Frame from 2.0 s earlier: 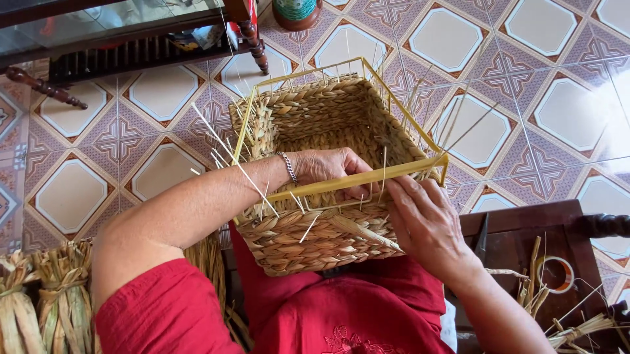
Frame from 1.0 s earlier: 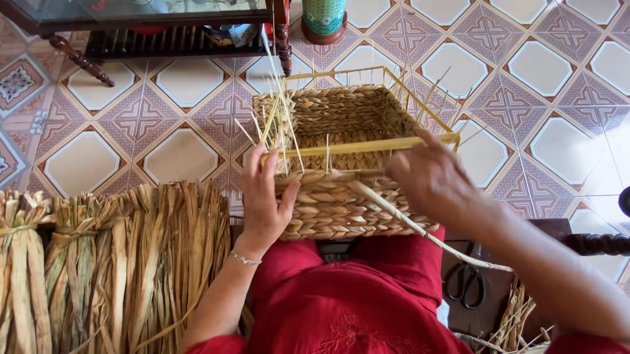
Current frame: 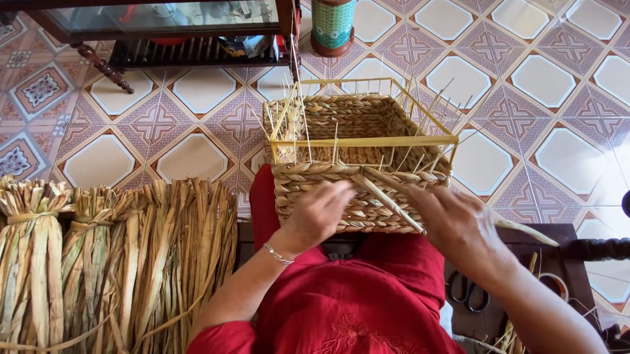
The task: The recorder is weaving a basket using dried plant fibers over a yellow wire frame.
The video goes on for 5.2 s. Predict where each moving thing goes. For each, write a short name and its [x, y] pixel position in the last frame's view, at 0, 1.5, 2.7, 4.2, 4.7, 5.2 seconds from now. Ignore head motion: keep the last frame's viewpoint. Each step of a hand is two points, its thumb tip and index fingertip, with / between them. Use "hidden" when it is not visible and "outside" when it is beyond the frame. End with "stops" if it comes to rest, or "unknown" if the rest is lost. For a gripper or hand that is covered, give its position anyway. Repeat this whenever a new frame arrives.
woven basket with yellow wire frame: [356, 159] [361, 157] [362, 155] [357, 151] [360, 152] [371, 155]
long dried fiber strand: [413, 224] [425, 211] [494, 210] [486, 233] [493, 223] [544, 160]
short dried fiber strand: [512, 226] [494, 182] [498, 195] [493, 221] [501, 230] [483, 231]
left hand: [345, 196]/[350, 189] [373, 177]/[378, 173] [390, 193]/[410, 166] [413, 169]/[400, 164] [410, 163]/[406, 163] [405, 179]/[423, 163]
right hand: [416, 204]/[413, 189] [402, 167]/[424, 170] [417, 191]/[407, 170] [416, 207]/[427, 192] [424, 202]/[427, 191] [443, 161]/[444, 155]

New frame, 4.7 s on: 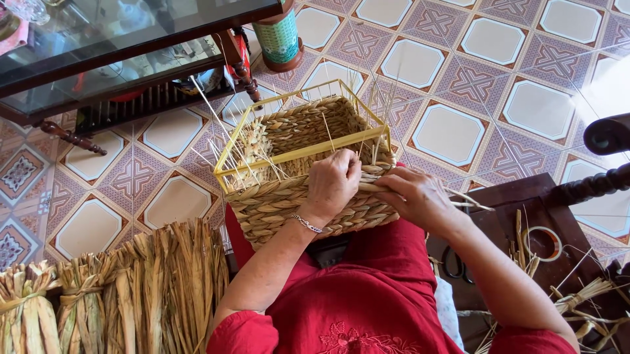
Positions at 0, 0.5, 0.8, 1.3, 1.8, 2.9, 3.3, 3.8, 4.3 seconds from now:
long dried fiber strand: [448, 200] [463, 130] [453, 143] [376, 161] [340, 133] [393, 171] [424, 204] [436, 216] [439, 222]
short dried fiber strand: [458, 204] [440, 210] [429, 214] [399, 245] [405, 247] [456, 172] [451, 153] [392, 158] [342, 125]
left hand: [356, 161]/[352, 162] [352, 179]/[365, 159] [376, 178]/[368, 174] [360, 169]/[363, 152] [356, 160]/[351, 157] [365, 182]/[381, 156] [369, 167]/[377, 165] [376, 165]/[372, 161] [366, 157]/[363, 156]
right hand: [379, 196]/[380, 184] [375, 155]/[373, 150] [377, 147]/[380, 149] [391, 155]/[396, 158] [380, 170]/[397, 177] [412, 174]/[421, 168] [404, 150]/[412, 156] [405, 156]/[404, 150] [384, 165]/[393, 165]

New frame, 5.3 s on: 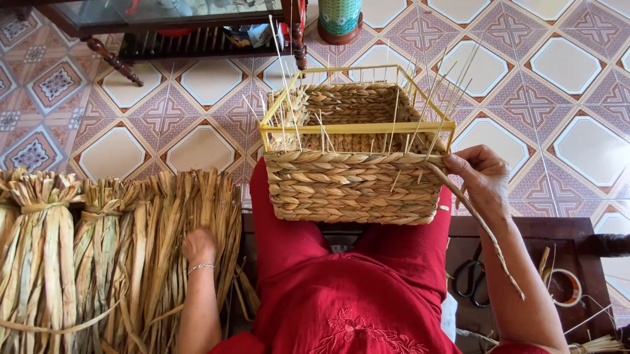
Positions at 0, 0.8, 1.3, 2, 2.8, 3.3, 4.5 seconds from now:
woven basket with yellow wire frame: [354, 148] [354, 145] [341, 147] [349, 149] [355, 147] [349, 150] [347, 149]
long dried fiber strand: [480, 221] [486, 184] [453, 99] [452, 163] [466, 181] [512, 156] [421, 215]
left hand: [207, 231]/[208, 242] [419, 190]/[439, 168] [427, 148]/[427, 140] [428, 167]/[435, 149] [442, 185]/[454, 168] [422, 184]/[428, 169] [438, 155]/[445, 136]
right hand: [450, 157]/[454, 159] [445, 178]/[450, 164] [451, 146]/[449, 134] [476, 149]/[469, 137] [446, 207]/[457, 193] [454, 160]/[451, 156] [457, 153]/[437, 151]

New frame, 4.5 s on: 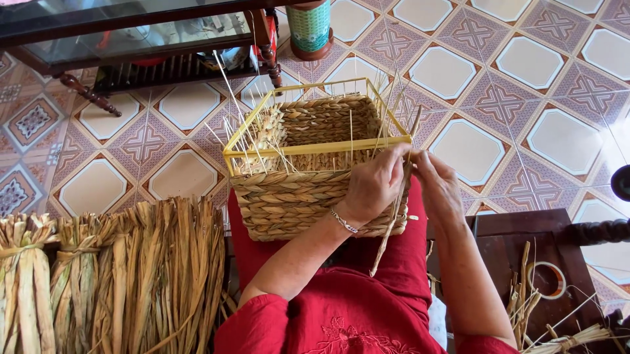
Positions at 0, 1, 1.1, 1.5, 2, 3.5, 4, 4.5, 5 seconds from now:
black scissors: hidden [466, 260] [468, 257] [509, 225] [392, 175] [381, 185] [372, 192] [361, 187] [351, 182]
long dried fiber strand: [392, 218] [395, 217] [395, 217] [398, 218] [401, 243] stops
left hand: [402, 158]/[405, 140] [386, 211]/[390, 198] [381, 215]/[387, 201] [380, 217]/[393, 196] [386, 227]/[395, 206] [379, 234]/[388, 219] [316, 201]/[304, 173] [322, 199]/[308, 171] [322, 199]/[309, 173]
right hand: [422, 154]/[405, 154] [459, 276]/[475, 268] [464, 276]/[481, 269] [495, 244]/[513, 213] [398, 209]/[409, 163] [401, 212]/[399, 177] [385, 226]/[387, 176] [379, 217]/[377, 173] [364, 212]/[371, 172]

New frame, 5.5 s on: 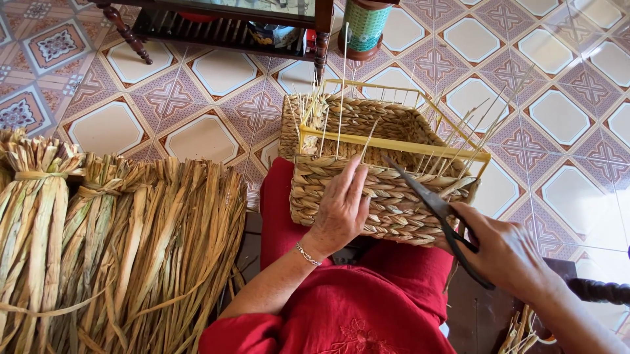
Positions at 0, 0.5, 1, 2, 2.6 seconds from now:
woven basket with yellow wire frame: [384, 165] [387, 166] [384, 164] [397, 160] [384, 145]
black scissors: [438, 206] [416, 183] [410, 180] [471, 259] [445, 266]
long dried fiber strand: [450, 262] [450, 262] [450, 262] [450, 262] [422, 194]
left hand: [367, 198]/[363, 166] [371, 200]/[363, 162] [371, 199]/[362, 162] [471, 211]/[465, 181] [453, 125]/[464, 116]
right hand: [438, 242]/[452, 202] [413, 213]/[431, 172] [420, 205]/[428, 169] [458, 263]/[477, 262] [441, 281]/[452, 260]

